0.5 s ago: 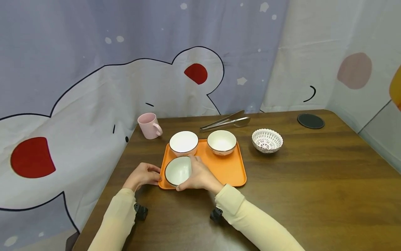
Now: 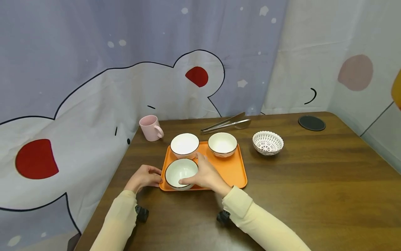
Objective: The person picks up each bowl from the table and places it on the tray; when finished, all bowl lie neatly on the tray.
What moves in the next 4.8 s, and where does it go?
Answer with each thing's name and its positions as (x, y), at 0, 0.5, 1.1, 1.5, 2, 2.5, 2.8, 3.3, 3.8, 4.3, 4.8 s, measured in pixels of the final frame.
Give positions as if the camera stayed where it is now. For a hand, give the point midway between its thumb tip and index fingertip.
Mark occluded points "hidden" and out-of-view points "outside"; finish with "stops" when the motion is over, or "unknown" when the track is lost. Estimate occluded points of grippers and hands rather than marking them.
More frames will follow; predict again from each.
right hand: (185, 166) (199, 157) (215, 155) (225, 153) (242, 145) (258, 140) (266, 139) (267, 140) stops

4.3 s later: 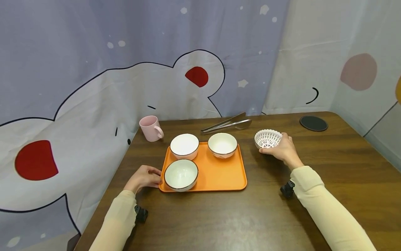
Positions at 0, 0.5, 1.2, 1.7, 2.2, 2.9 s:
white lattice bowl: (269, 140) (269, 142) (261, 146) (253, 153) (244, 160) (233, 170)
right hand: (268, 141) (267, 143) (260, 148) (252, 156) (243, 162) (232, 171)

